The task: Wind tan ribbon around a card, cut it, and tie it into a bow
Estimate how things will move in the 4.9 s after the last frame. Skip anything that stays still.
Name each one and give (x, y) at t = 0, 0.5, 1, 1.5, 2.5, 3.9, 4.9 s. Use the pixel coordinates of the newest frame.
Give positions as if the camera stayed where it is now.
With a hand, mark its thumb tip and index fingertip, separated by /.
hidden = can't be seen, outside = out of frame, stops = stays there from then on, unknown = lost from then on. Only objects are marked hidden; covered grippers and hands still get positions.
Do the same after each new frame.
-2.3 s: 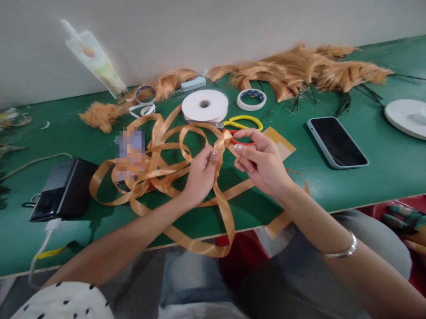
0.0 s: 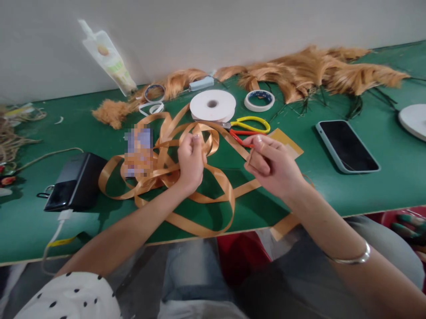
left hand: (199, 131)/(198, 147) (194, 132)/(196, 147) (229, 150)/(220, 166) (226, 150)/(217, 167) (219, 143)/(213, 159) (236, 154)/(229, 170) (223, 145)/(221, 162)
right hand: (251, 137)/(239, 146) (222, 176)/(225, 184) (230, 161)/(231, 168) (250, 150)/(245, 150) (248, 142)/(238, 144) (234, 153)/(238, 161) (234, 158)/(229, 151)

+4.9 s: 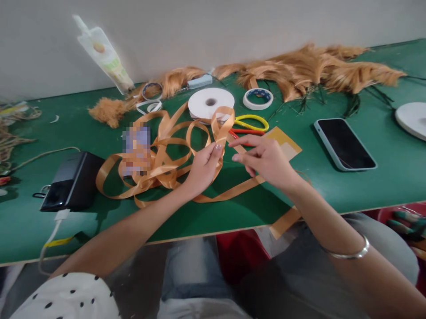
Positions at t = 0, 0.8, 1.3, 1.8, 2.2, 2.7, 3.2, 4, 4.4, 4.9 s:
left hand: (222, 143)/(220, 161) (215, 139)/(215, 156) (231, 147)/(226, 155) (233, 153)/(224, 167) (226, 147)/(216, 164) (222, 143)/(216, 161) (219, 141)/(215, 158) (208, 137)/(207, 154) stops
right hand: (233, 157)/(228, 150) (238, 145)/(235, 150) (231, 153)/(239, 160) (233, 157)/(238, 160) (253, 143)/(248, 144) (229, 162)/(227, 156) (248, 134)/(235, 140) (236, 170)/(233, 167) (244, 165)/(241, 162) (231, 149)/(223, 155)

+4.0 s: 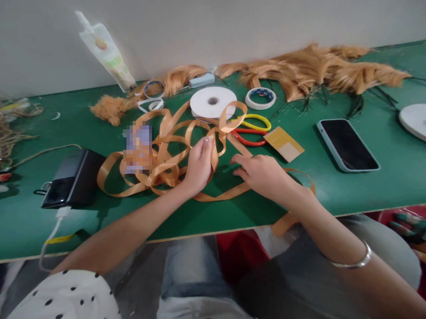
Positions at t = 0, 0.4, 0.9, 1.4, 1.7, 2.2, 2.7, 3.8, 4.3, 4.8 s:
left hand: (210, 136)/(209, 153) (206, 134)/(206, 152) (209, 134)/(207, 152) (205, 133)/(205, 151) (208, 134)/(206, 153) (235, 157)/(230, 167) (224, 142)/(213, 162) (215, 135)/(208, 154) (211, 133)/(205, 153) unknown
right hand: (238, 169)/(235, 166) (246, 164)/(243, 162) (234, 148)/(226, 154) (227, 158)/(223, 157) (217, 173)/(223, 178) (233, 149)/(239, 157) (239, 164)/(235, 156) (241, 144)/(234, 145) (226, 173)/(218, 167) (239, 148)/(231, 144)

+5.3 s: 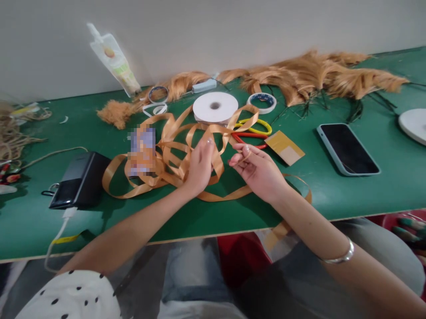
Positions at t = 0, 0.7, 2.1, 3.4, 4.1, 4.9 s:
left hand: (211, 138)/(212, 153) (228, 152)/(220, 168) (215, 136)/(210, 154) (240, 171)/(234, 174) (235, 159)/(228, 169) (232, 155)/(225, 167)
right hand: (242, 147)/(236, 148) (256, 139)/(253, 137) (253, 140)/(249, 143) (259, 136)/(256, 139) (236, 162)/(236, 162) (230, 166)/(233, 166)

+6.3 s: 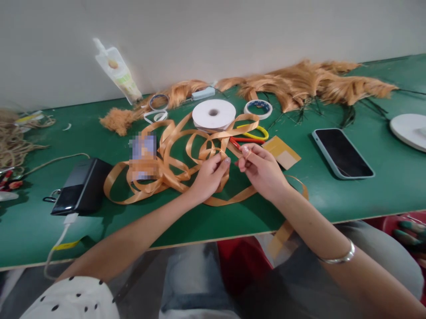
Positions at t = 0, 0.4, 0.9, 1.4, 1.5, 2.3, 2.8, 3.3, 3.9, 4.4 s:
left hand: (232, 158)/(224, 170) (232, 158)/(228, 168) (230, 158)/(226, 169) (214, 146)/(211, 158) (214, 145)/(211, 158) (209, 144)/(211, 157) (229, 159)/(217, 161) (230, 170)/(227, 165) (233, 171)/(223, 171) (229, 162)/(224, 169)
right hand: (242, 148)/(243, 152) (262, 136)/(257, 140) (253, 144)/(256, 146) (251, 150)/(250, 147) (243, 164)/(238, 156) (239, 169)/(230, 163) (253, 143)/(243, 146) (258, 142)/(256, 140) (258, 142)/(258, 142) (264, 142)/(266, 140)

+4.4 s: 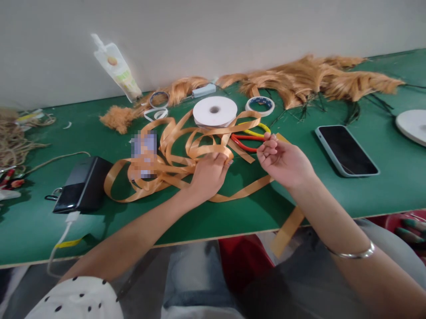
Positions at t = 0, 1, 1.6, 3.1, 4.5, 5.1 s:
left hand: (231, 159)/(225, 167) (220, 146)/(223, 157) (211, 139)/(217, 154) (206, 137)/(212, 149) (230, 155)/(234, 168) (230, 152)/(228, 164)
right hand: (266, 139)/(269, 137) (260, 149)/(254, 146) (248, 159)/(238, 151) (256, 144)/(247, 146) (291, 132)/(278, 131) (314, 118)/(310, 119)

